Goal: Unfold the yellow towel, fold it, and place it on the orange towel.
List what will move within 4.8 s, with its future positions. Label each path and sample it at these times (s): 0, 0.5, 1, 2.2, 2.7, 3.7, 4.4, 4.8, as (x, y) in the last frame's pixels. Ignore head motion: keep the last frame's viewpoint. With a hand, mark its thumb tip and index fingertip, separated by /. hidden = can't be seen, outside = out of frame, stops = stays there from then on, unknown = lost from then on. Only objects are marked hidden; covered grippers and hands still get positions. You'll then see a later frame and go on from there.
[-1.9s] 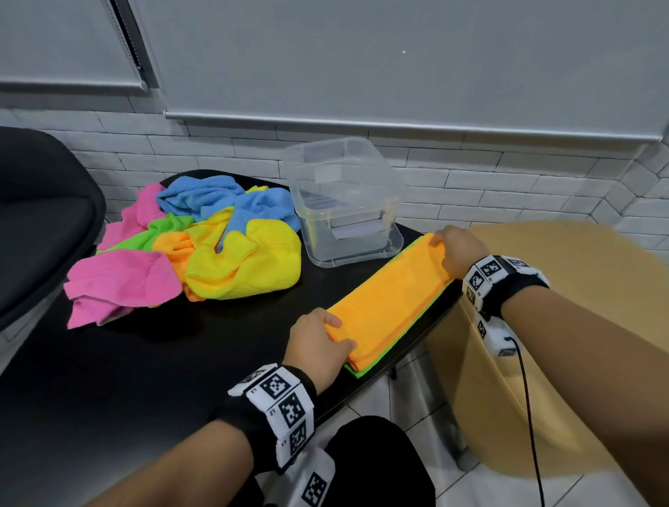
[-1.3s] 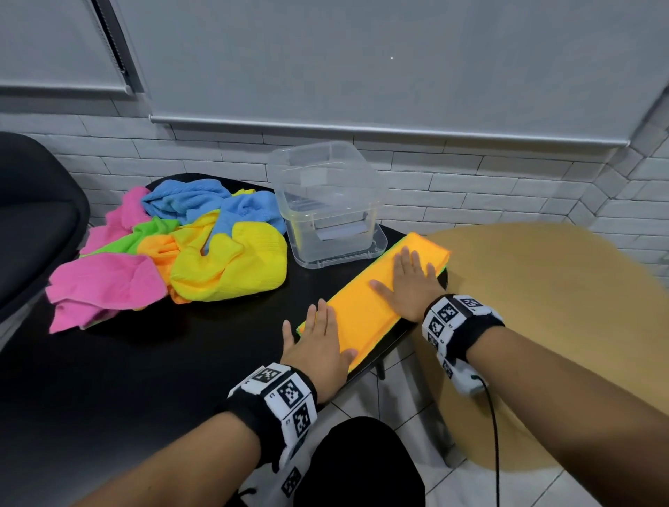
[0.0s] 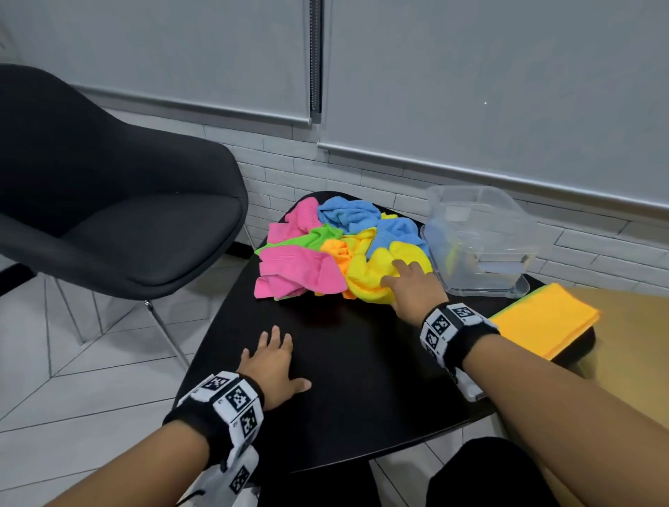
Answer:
yellow towel: (385, 272) (376, 322) (393, 337) (368, 351) (341, 358) (341, 390) (350, 390) (343, 390)
left hand: (309, 380)/(287, 330) (307, 335)/(314, 318) (351, 330)/(374, 285) (299, 332)/(282, 302) (246, 337)/(261, 339) (289, 386)/(281, 328) (269, 442)/(271, 424) (258, 481)/(273, 452)
right hand: (398, 299)/(383, 282) (345, 371)/(345, 366) (416, 336)/(417, 292) (400, 333)/(425, 305) (382, 359)/(365, 354) (378, 349)/(379, 313) (422, 420)/(424, 381) (402, 503)/(394, 398)

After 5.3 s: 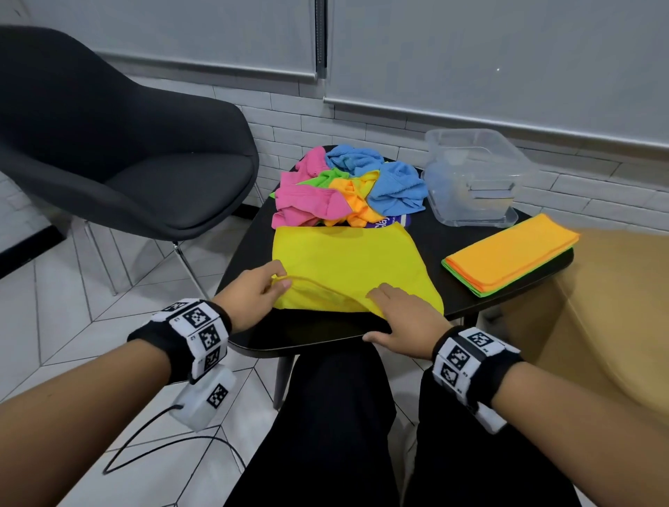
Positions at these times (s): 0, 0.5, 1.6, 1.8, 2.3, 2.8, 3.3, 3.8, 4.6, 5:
yellow towel: (350, 272) (348, 275) (339, 269) (341, 263) (342, 270) (348, 273) (349, 275) (348, 266) (347, 285) (348, 286)
left hand: (290, 280)/(283, 289) (276, 272)/(272, 282) (305, 256)/(291, 241) (330, 304)/(325, 272) (313, 316)/(279, 277) (285, 232)/(267, 228) (290, 235)/(287, 234) (281, 232)/(282, 234) (300, 276)/(290, 284) (317, 298)/(314, 271)
right hand: (362, 334)/(366, 297) (431, 270)/(434, 274) (372, 262)/(374, 238) (348, 292)/(352, 265) (381, 293)/(403, 264) (417, 226)/(424, 222) (395, 234)/(393, 227) (414, 224)/(410, 226) (396, 278)/(404, 282) (358, 293)/(363, 265)

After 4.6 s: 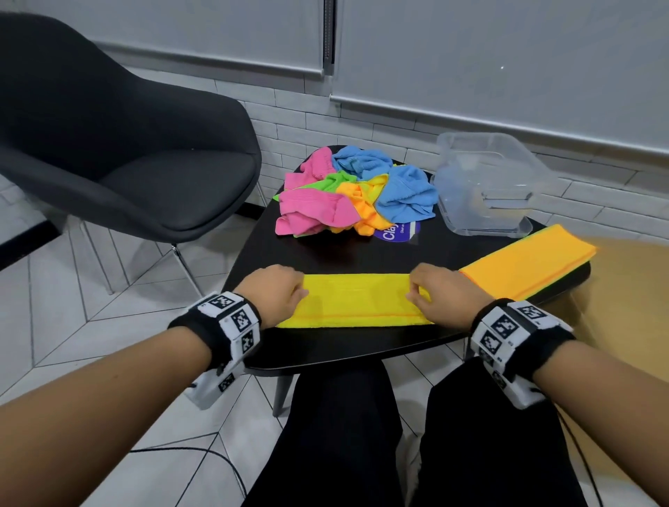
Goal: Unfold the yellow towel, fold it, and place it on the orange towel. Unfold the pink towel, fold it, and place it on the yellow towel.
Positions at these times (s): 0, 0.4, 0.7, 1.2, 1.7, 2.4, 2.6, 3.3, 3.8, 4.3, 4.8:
yellow towel: (355, 300) (357, 299) (352, 300) (359, 301) (371, 284) (539, 247) (545, 244) (537, 256) (532, 261) (527, 254) (527, 254)
left hand: (306, 289)/(295, 296) (323, 311)/(320, 282) (283, 307)/(285, 277) (286, 290)/(284, 266) (298, 268)/(290, 255) (469, 252)/(471, 247) (493, 260)/(488, 254) (502, 280)/(487, 250) (506, 298)/(488, 265) (505, 303)/(486, 265) (347, 290)/(324, 249)
right hand: (408, 293)/(415, 297) (366, 307)/(372, 276) (404, 301)/(418, 274) (419, 296)/(426, 280) (436, 273)/(436, 257) (619, 216)/(595, 221) (611, 218)/(587, 217) (536, 244)/(549, 229) (535, 249)/(555, 235) (534, 253)/(558, 239) (434, 245)/(437, 230)

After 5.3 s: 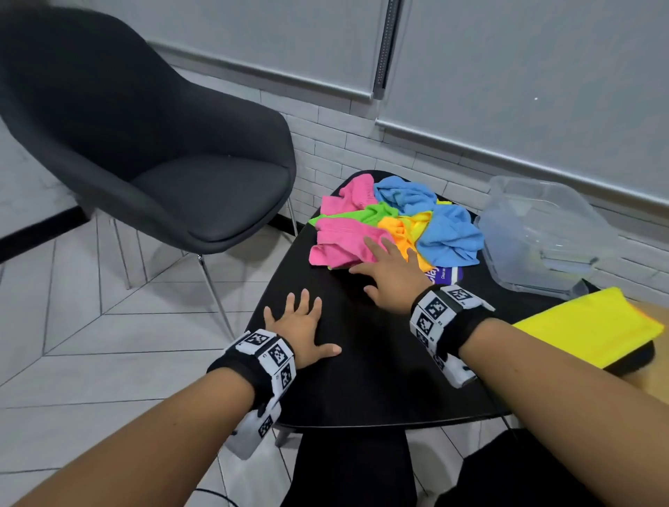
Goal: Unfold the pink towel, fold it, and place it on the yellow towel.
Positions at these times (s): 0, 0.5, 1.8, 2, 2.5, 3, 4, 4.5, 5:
pink towel: (347, 243) (343, 250) (401, 329) (395, 346) (392, 347) (379, 353) (387, 338) (374, 327) (371, 324)
left hand: (339, 348)/(318, 296) (338, 348)/(317, 297) (362, 289)/(336, 270) (341, 306)/(325, 283) (362, 360)/(331, 314) (358, 374)/(360, 356) (329, 323)/(343, 317) (304, 291)/(316, 285) (360, 364)/(351, 369)
right hand: (366, 288)/(349, 266) (369, 280)/(355, 281) (496, 280)/(472, 270) (469, 312)/(461, 291) (441, 345)/(431, 346) (370, 313)/(355, 313) (408, 384)/(396, 376) (402, 393)/(390, 380) (458, 317)/(429, 303)

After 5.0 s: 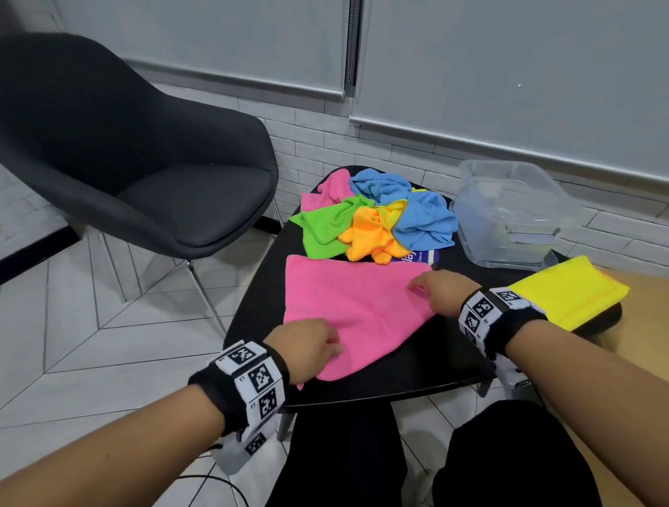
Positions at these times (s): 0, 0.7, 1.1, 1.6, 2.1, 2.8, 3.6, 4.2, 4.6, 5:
pink towel: (353, 309) (383, 324) (373, 322) (378, 324) (383, 318) (372, 331) (370, 341) (374, 328) stops
left hand: (340, 344)/(332, 351) (275, 301)/(276, 293) (310, 322)/(312, 311) (318, 318)/(319, 311) (333, 273)/(325, 276) (323, 335)/(290, 349) (291, 340)/(273, 304) (337, 301)/(325, 268) (327, 337)/(322, 314) (311, 424)/(319, 369)
right hand: (433, 295)/(407, 285) (418, 305)/(405, 302) (393, 328)/(381, 293) (394, 329)/(386, 295) (394, 327)/(386, 293) (408, 326)/(390, 294) (408, 331)/(409, 290) (406, 310)/(425, 282) (414, 336)/(418, 310) (455, 420)/(434, 357)

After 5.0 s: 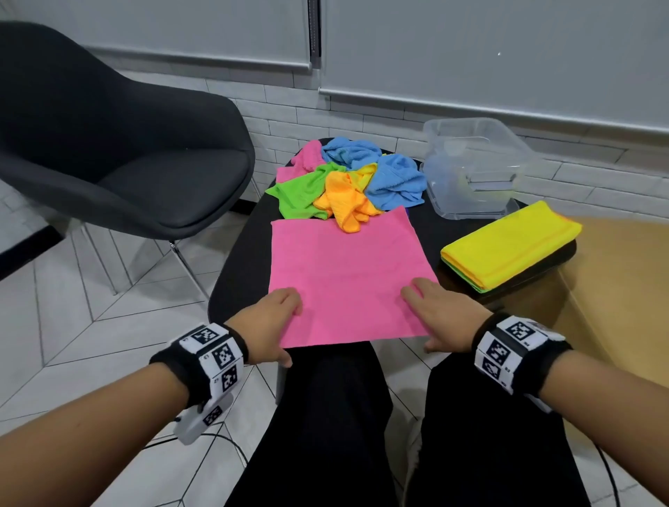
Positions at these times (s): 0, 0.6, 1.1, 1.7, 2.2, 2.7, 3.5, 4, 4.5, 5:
pink towel: (349, 279) (354, 276) (352, 268) (349, 266) (347, 272) (352, 273) (352, 265) (353, 286) (355, 288) (348, 289)
left hand: (294, 364)/(298, 316) (275, 291)/(272, 301) (280, 269)/(269, 281) (329, 285)/(323, 251) (305, 302)/(281, 274) (281, 233)/(275, 219) (282, 232)/(281, 233) (278, 299)/(283, 292) (313, 276)/(305, 278) (306, 297)/(296, 269)
right hand: (425, 350)/(404, 299) (441, 277)/(447, 280) (423, 267)/(428, 264) (358, 283)/(361, 253) (395, 290)/(418, 261) (405, 223)/(411, 214) (420, 217)/(414, 220) (433, 283)/(427, 282) (397, 273)/(405, 274) (377, 290)/(389, 263)

